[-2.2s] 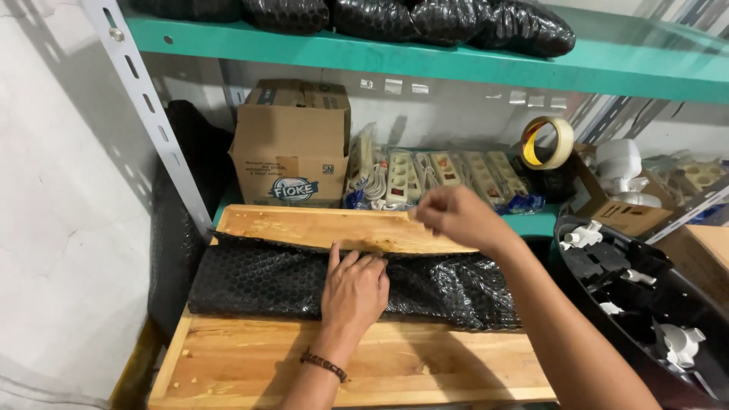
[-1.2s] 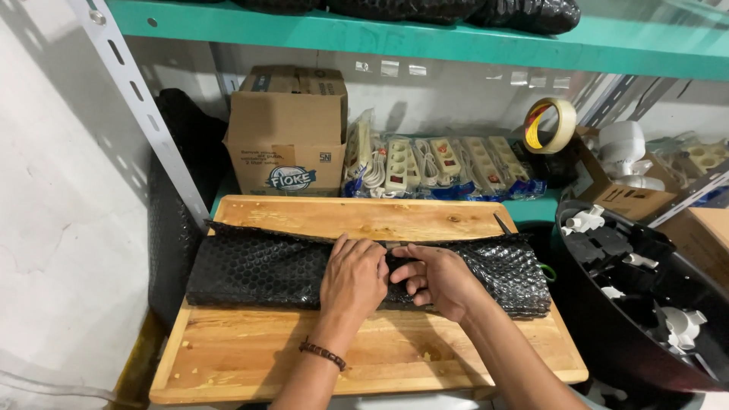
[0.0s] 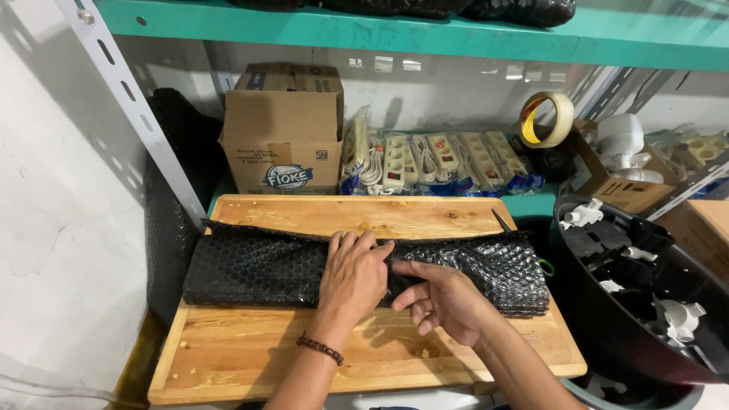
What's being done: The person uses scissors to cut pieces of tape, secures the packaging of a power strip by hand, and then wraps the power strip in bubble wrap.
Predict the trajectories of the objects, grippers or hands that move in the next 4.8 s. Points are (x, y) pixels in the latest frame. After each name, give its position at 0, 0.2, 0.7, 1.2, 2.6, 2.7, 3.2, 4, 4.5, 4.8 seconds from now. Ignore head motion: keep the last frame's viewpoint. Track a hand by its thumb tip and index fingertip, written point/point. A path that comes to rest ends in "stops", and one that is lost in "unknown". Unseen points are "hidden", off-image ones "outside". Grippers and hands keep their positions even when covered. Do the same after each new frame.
left hand: (380, 259)/(390, 243) (380, 261)/(393, 248) (377, 261)/(387, 260) (378, 262)/(385, 260) (443, 285)/(439, 258) (439, 286)/(439, 264) (431, 282)/(438, 272) (433, 283)/(441, 275) (429, 290)/(454, 280) (458, 312)/(459, 290)
right hand: (413, 264)/(391, 269) (422, 259)/(411, 262) (398, 257)/(394, 246) (394, 251)/(391, 243) (474, 281)/(463, 271) (475, 284)/(464, 278) (492, 278)/(482, 267) (480, 290)/(481, 277) (493, 287)/(487, 274) (495, 299)/(483, 285)

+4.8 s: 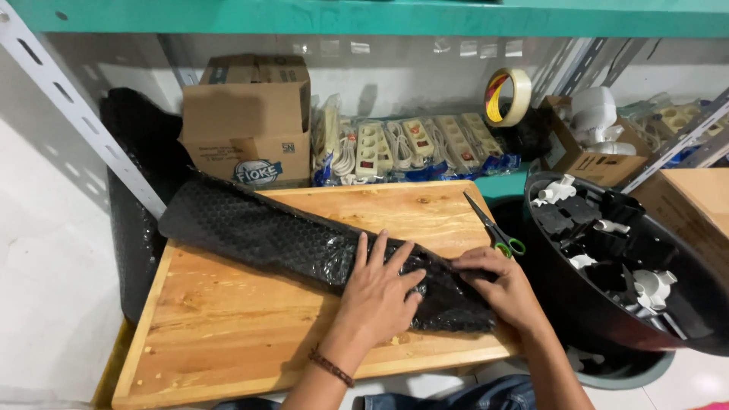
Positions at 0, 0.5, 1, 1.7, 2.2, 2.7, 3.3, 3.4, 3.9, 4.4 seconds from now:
left hand: (424, 294)/(427, 273) (427, 300)/(425, 272) (434, 314)/(425, 276) (434, 318)/(428, 273) (432, 305)/(429, 272) (426, 294)/(427, 275) (425, 290)/(425, 268) (428, 286)/(427, 264) (427, 279)/(425, 271) (421, 279)/(426, 263)
right hand: (464, 279)/(452, 267) (447, 276)/(461, 263) (455, 281)/(459, 277) (459, 276)/(456, 263) (468, 302)/(471, 309) (464, 296)/(486, 254) (460, 285)/(472, 258) (460, 286)/(475, 254) (452, 281)/(462, 285) (448, 289)/(463, 268)

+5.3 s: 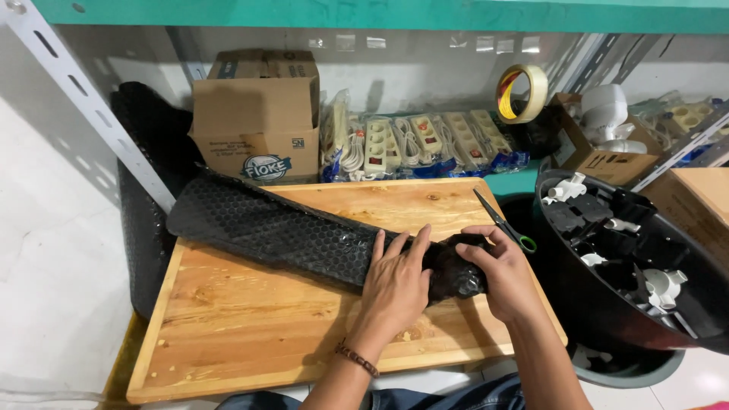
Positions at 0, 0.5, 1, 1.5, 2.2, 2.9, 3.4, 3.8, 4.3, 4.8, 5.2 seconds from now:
black bubble-wrapped package: (325, 244) (316, 244) (308, 241) (306, 239) (308, 231) (304, 228) (304, 227) (304, 227) (304, 227) (304, 233) (290, 256)
left hand: (425, 274)/(428, 231) (410, 243)/(414, 223) (422, 256)/(402, 224) (387, 237)/(383, 216) (359, 244)/(354, 213) (337, 247)/(326, 223) (327, 254)/(313, 239) (327, 254)/(315, 240) (295, 231)/(263, 215) (262, 197)/(223, 188) (243, 249)/(213, 244)
right hand: (456, 247)/(463, 231) (418, 227)/(428, 211) (395, 212)/(395, 214) (407, 220)/(394, 224) (381, 237)/(393, 250) (373, 240)/(388, 252) (367, 240)/(381, 234) (356, 238)/(361, 242) (343, 230)/(364, 236) (339, 227)/(355, 228) (338, 231)/(340, 226)

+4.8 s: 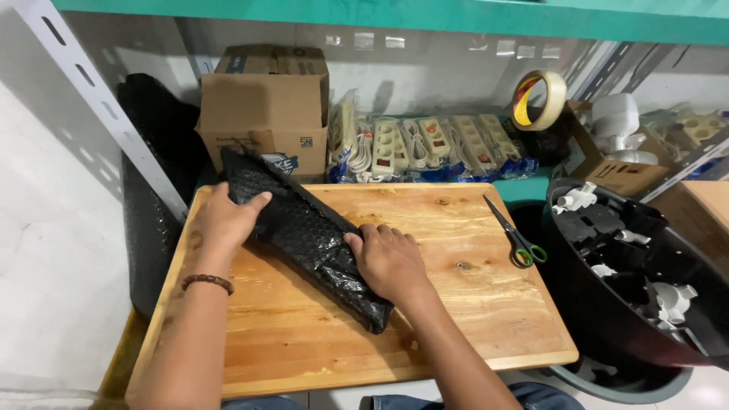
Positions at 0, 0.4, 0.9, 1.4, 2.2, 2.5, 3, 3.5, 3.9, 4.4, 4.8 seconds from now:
black bubble-wrapped package: (310, 237) (296, 260) (280, 280) (266, 321) (277, 319) (283, 309) (284, 308) stops
left hand: (267, 198)/(228, 188) (248, 252)/(216, 246) (358, 281)/(323, 236) (384, 295)/(323, 228) (373, 302)/(350, 239) (383, 291)/(351, 230) (383, 289)/(362, 213) (381, 288)/(363, 237) (396, 269)/(360, 235) (388, 279)/(361, 236) (386, 279)/(361, 235)
right hand: (348, 233)/(363, 234) (347, 238)/(348, 232) (339, 249)/(338, 239) (348, 257)/(366, 236) (373, 298)/(358, 253) (400, 283)/(383, 230) (394, 266)/(373, 251) (392, 278)/(372, 252) (406, 293)/(379, 249) (413, 283)/(403, 223) (398, 161)/(396, 166)

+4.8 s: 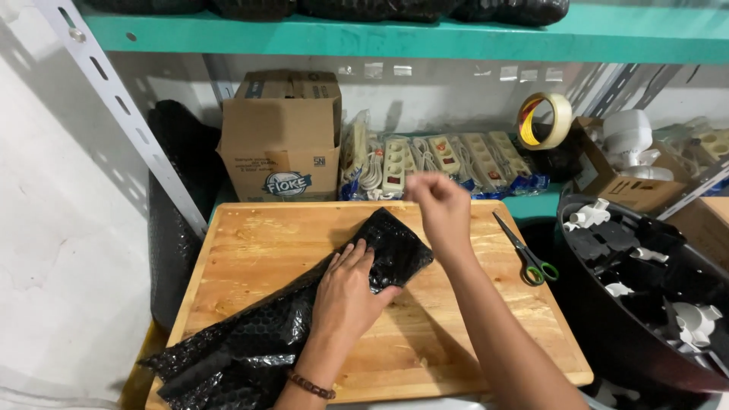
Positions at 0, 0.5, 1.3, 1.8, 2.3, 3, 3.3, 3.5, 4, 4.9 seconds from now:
small piece of clear tape: (402, 71) (402, 67) (392, 122) (397, 266) (397, 274) (394, 276) (395, 281) stops
right hand: (406, 179)/(404, 184) (411, 59)/(411, 81) (393, 128)/(405, 147) (400, 268)/(409, 280) (399, 275)/(409, 289) (396, 279)/(412, 292) (394, 284)/(411, 295) (396, 282)/(409, 292) (398, 283)/(408, 293) (399, 288)/(408, 296)

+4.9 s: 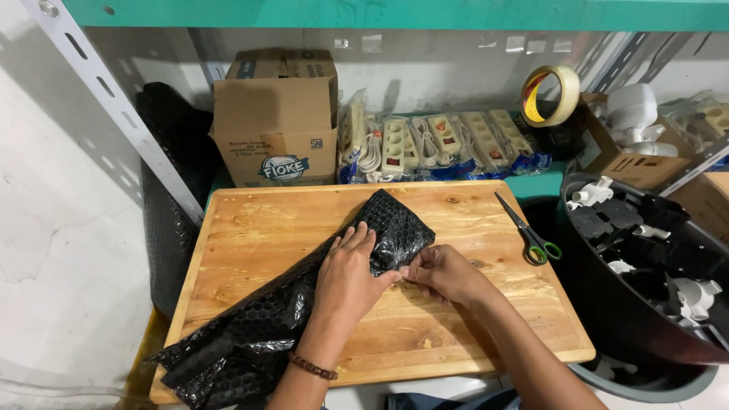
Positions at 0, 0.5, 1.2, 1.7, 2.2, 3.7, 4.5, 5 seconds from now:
black bubble-wrapped package: (298, 301) (301, 297) (298, 302) (298, 300) (297, 299) (284, 280) stops
left hand: (397, 280)/(372, 233) (395, 280)/(372, 233) (396, 280)/(372, 235) (396, 278)/(370, 237) (392, 251)/(370, 234) (392, 245)/(353, 224) (384, 237)/(363, 214) (381, 240)/(364, 215)
right hand: (401, 271)/(411, 278) (407, 278)/(431, 269) (414, 248)/(408, 210) (374, 206)/(383, 189) (358, 221)/(354, 213) (384, 223)/(385, 224) (372, 223)/(388, 194) (400, 172)/(398, 171)

